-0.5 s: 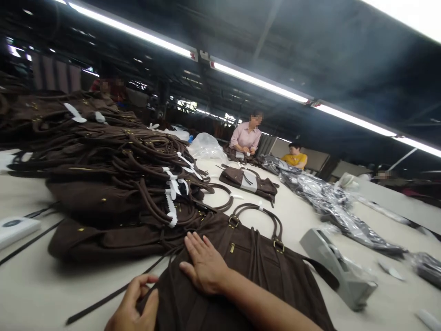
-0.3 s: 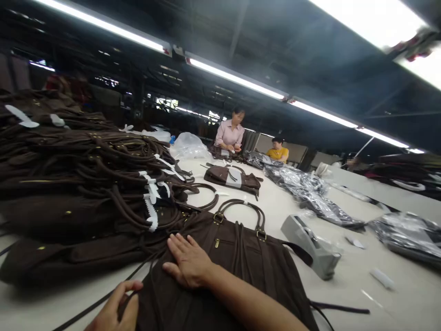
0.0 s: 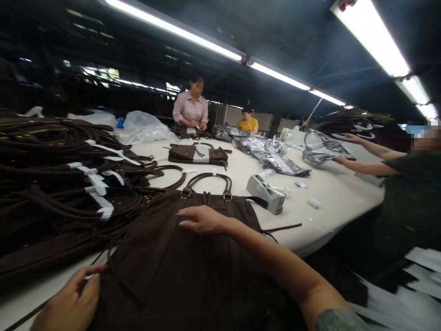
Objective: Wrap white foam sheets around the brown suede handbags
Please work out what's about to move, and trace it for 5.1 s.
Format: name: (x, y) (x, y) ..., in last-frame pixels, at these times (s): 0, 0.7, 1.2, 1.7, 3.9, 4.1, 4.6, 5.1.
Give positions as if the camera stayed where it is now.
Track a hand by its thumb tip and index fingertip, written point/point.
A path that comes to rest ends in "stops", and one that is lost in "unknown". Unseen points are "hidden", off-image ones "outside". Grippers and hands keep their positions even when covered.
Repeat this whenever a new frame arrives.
brown suede handbag: (189, 267) (209, 232) (207, 220) (206, 217) (197, 210) (200, 205) (198, 205) (201, 217)
right hand: (179, 226)/(175, 216) (271, 254)/(260, 248) (257, 226)/(254, 227) (226, 210)/(224, 213) (241, 190)/(242, 196) (235, 192)/(236, 198) unknown

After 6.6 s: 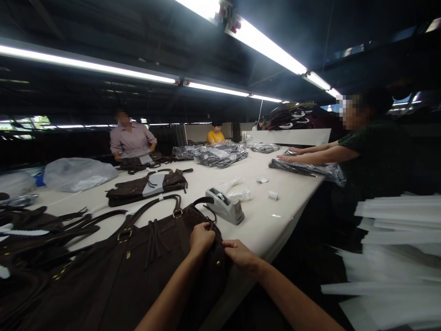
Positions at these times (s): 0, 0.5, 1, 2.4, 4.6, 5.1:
brown suede handbag: (138, 280) (141, 275) (144, 279) (157, 282) (134, 269) (151, 261)
left hand: (216, 228)/(212, 225) (216, 228)/(212, 228) (236, 257)/(228, 239) (163, 325)/(173, 295) (116, 304)/(107, 281) unknown
right hand: (222, 256)/(216, 256) (221, 258)/(232, 269) (211, 239)/(206, 233) (181, 232)/(186, 222) (152, 239)/(161, 223) (157, 189)/(159, 189)

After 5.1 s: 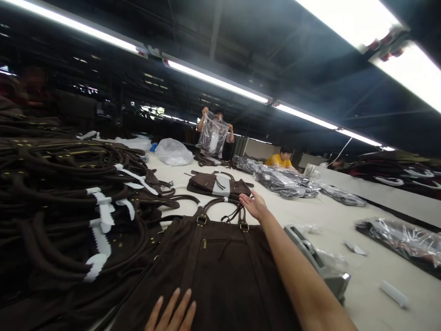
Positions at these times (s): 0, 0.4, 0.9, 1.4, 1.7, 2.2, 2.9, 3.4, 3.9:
brown suede handbag: (217, 276) (214, 281) (215, 318) (224, 321) (235, 314) (233, 295) (226, 260) stops
right hand: (242, 198)/(240, 197) (223, 239)/(216, 238) outside outside (312, 315)/(310, 301) outside/(278, 308) (269, 292)/(254, 274) (286, 312)/(251, 284) (284, 304)/(258, 276)

